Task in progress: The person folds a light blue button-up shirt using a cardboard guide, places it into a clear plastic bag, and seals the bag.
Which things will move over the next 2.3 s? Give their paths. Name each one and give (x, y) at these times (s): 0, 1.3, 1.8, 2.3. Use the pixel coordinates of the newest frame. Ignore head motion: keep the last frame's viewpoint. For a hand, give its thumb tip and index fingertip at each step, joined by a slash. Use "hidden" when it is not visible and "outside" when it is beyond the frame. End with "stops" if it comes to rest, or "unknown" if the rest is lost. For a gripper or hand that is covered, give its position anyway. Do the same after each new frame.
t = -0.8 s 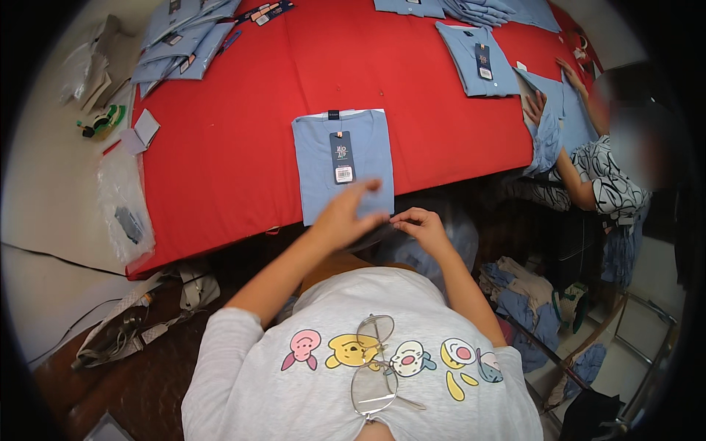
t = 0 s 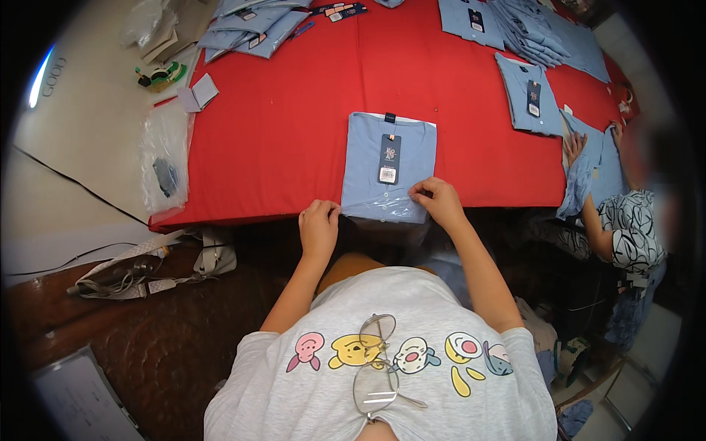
clear plastic bag: (386, 193) (388, 184) (390, 180) (392, 172)
left hand: (338, 208)/(335, 208) (365, 187)/(362, 183) (376, 181)/(371, 170) (402, 179)/(406, 161)
right hand: (416, 197)/(415, 192) (444, 209)/(446, 208) (425, 218)/(427, 212) (437, 187)/(436, 185)

